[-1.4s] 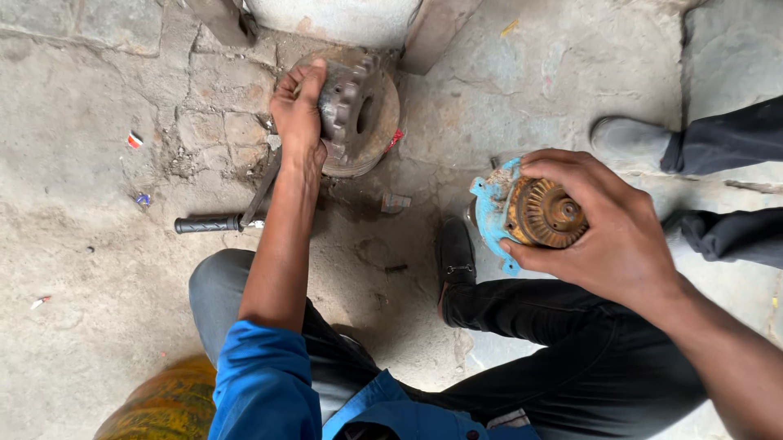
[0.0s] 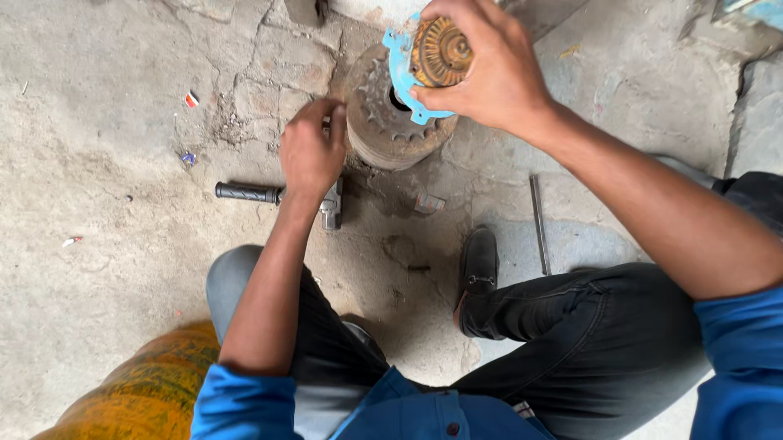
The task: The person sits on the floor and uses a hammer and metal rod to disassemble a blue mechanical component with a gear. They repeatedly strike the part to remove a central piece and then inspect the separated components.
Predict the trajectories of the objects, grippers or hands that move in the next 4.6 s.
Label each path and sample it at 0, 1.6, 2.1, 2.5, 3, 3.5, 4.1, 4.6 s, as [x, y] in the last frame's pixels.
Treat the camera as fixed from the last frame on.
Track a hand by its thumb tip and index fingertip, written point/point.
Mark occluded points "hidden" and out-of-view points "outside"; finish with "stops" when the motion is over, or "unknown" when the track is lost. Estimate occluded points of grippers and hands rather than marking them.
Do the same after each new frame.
blue housing with rusty gear and rotor shaft: [428, 64] hidden hidden hidden [483, 122] [496, 200] [476, 207] [474, 206]
left hand: [333, 101]/[337, 96] [394, 154]/[362, 86] [392, 153]/[371, 91] [393, 153]/[370, 90] [396, 132]/[391, 97] [486, 241]/[482, 216] [468, 235]/[446, 208] [461, 228]/[438, 198]

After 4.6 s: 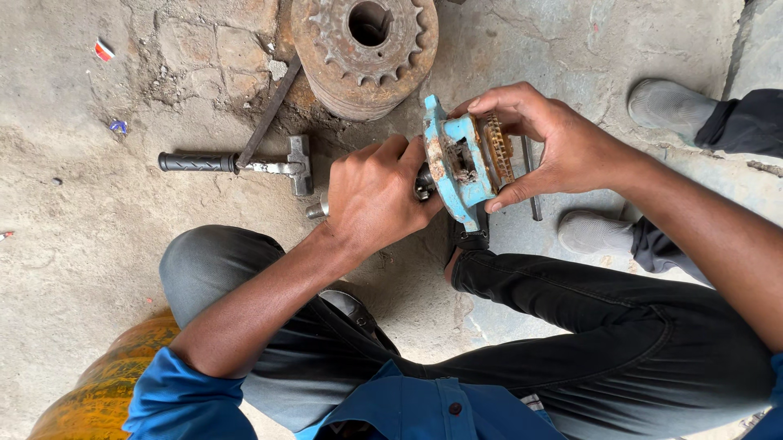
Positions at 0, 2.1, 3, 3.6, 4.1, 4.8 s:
blue housing with rusty gear and rotor shaft: [460, 163] [437, 130] [393, 174] [378, 158] [366, 150] [372, 164]
left hand: [445, 190]/[416, 155] [448, 181]/[420, 138] [390, 200]/[368, 168] [366, 181]/[352, 152] [357, 175]/[340, 146] [369, 193]/[351, 163]

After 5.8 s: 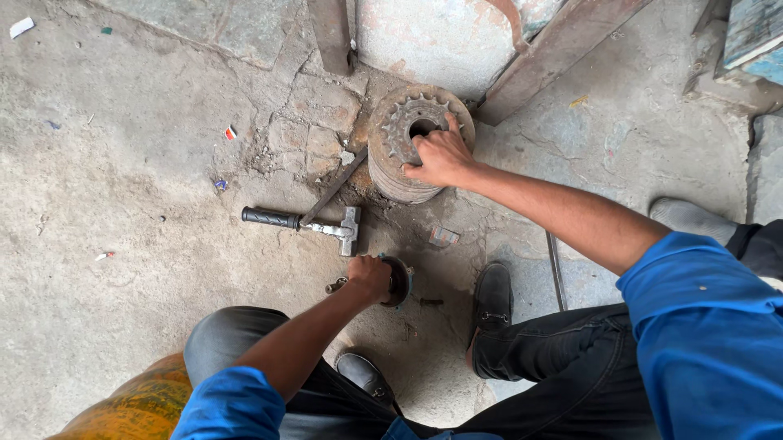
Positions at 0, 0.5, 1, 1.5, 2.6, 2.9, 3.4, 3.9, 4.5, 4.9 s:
blue housing with rusty gear and rotor shaft: [393, 280] [395, 284] [410, 295] [416, 275] [350, 148] [343, 135] [342, 137] [351, 140] [338, 170] [312, 166]
steel sprocket with hub: [421, 131] [424, 133] [423, 132] [495, 213] [480, 238] stops
short flat metal bar: hidden hidden hidden hidden [708, 180] [445, 124] [397, 139] [402, 158] stops
long flat metal bar: [555, 269] [555, 269] [555, 269] [555, 269] [555, 269] [555, 269] [555, 269] [555, 269] [554, 270] [557, 213]
left hand: [386, 303]/[373, 284] [389, 304]/[373, 287] [403, 314]/[390, 287] [412, 299]/[390, 277] [376, 180]/[361, 163] [374, 163]/[361, 145] [369, 166]/[358, 152] [378, 170]/[366, 153] [359, 193]/[332, 166] [330, 190]/[306, 171]
right hand: [411, 168]/[429, 154] [406, 181]/[429, 150] [410, 141]/[439, 140] [498, 219]/[509, 211] [672, 134]/[659, 129] [451, 148]/[457, 140] [399, 156]/[414, 163] [420, 143]/[428, 147] [545, 277]/[561, 279] [556, 228]/[552, 226]

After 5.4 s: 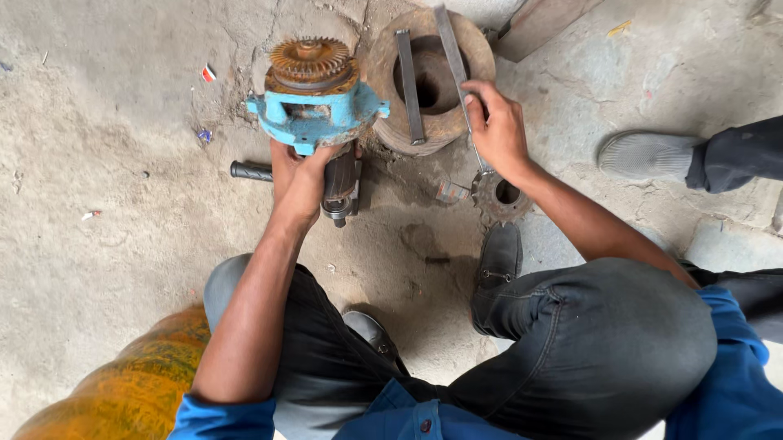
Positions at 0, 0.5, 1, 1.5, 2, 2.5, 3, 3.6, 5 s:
blue housing with rusty gear and rotor shaft: [314, 108] [320, 123] [374, 93] [448, 75] [460, 55] [438, 67] [432, 80] [427, 92] [455, 81]
long flat metal bar: [462, 88] [452, 87] [424, 142] [424, 142] [424, 142] [424, 142] [424, 142] [424, 142] [483, 106]
left hand: [339, 143]/[319, 120] [344, 153]/[325, 130] [396, 129]/[371, 91] [451, 134]/[441, 70] [415, 180]/[395, 96] [413, 175]/[396, 103] [415, 175]/[394, 104] [414, 173]/[398, 106] [462, 121]/[430, 51]
right hand: [466, 103]/[464, 89] [462, 95]/[469, 84] [477, 64]/[477, 25] [438, 116]/[453, 25] [448, 83]/[462, 1] [437, 94]/[443, 31] [436, 108]/[435, 43] [434, 118]/[423, 63] [473, 169]/[479, 181]

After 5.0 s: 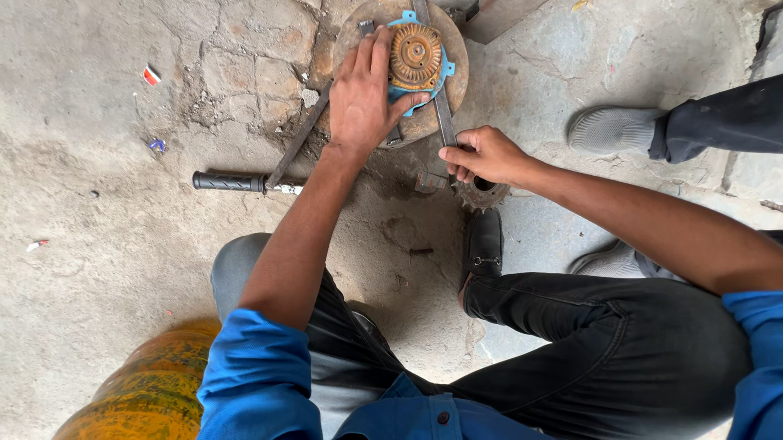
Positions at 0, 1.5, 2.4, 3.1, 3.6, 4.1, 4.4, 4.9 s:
short flat metal bar: [391, 130] [391, 130] [391, 130] [381, 116] [394, 123] [376, 106] [385, 115] [385, 115]
long flat metal bar: [442, 104] [447, 91] [435, 106] [430, 116] [434, 115] [434, 109] [428, 112] [426, 114]
left hand: [425, 107]/[382, 32] [421, 103]/[382, 25] [438, 90]/[384, 23] [369, 53]/[350, 50] [373, 61]/[346, 29] [380, 58]/[353, 46] [384, 71]/[353, 49] [374, 64]/[358, 53]
right hand: [443, 156]/[450, 167] [457, 151]/[481, 147] [433, 152]/[424, 165] [432, 149]/[420, 154] [432, 147]/[426, 156] [430, 149]/[425, 157] [428, 150]/[425, 161] [416, 159]/[422, 166]

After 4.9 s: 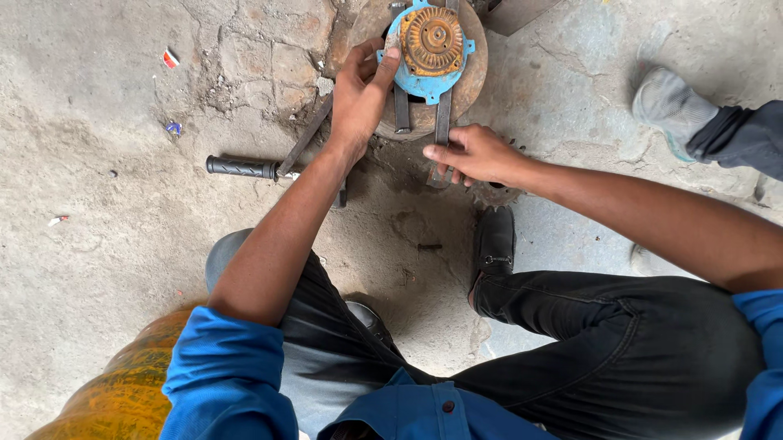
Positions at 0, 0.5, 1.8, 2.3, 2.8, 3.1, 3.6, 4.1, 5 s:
blue housing with rusty gear and rotor shaft: [429, 49] [429, 49] [412, 55] [409, 48] [407, 42] [406, 38] [405, 41] [419, 54] [419, 54]
small dark bolt: [429, 246] [429, 246] [429, 246] [429, 246] [429, 246] [429, 246] [429, 246] [429, 246] [293, 113]
thin metal pin: hidden hidden [348, 83] hidden hidden hidden hidden [328, 91] [299, 74]
left hand: [392, 51]/[377, 40] [387, 49]/[377, 43] [370, 66]/[341, 59] [360, 70]/[337, 63] [364, 83]/[340, 69] [364, 85]/[340, 70] [363, 81]/[332, 62] [353, 86]/[340, 77] [295, 93]/[308, 57]
right hand: [431, 151]/[438, 159] [432, 150]/[443, 166] [420, 105]/[412, 4] unknown

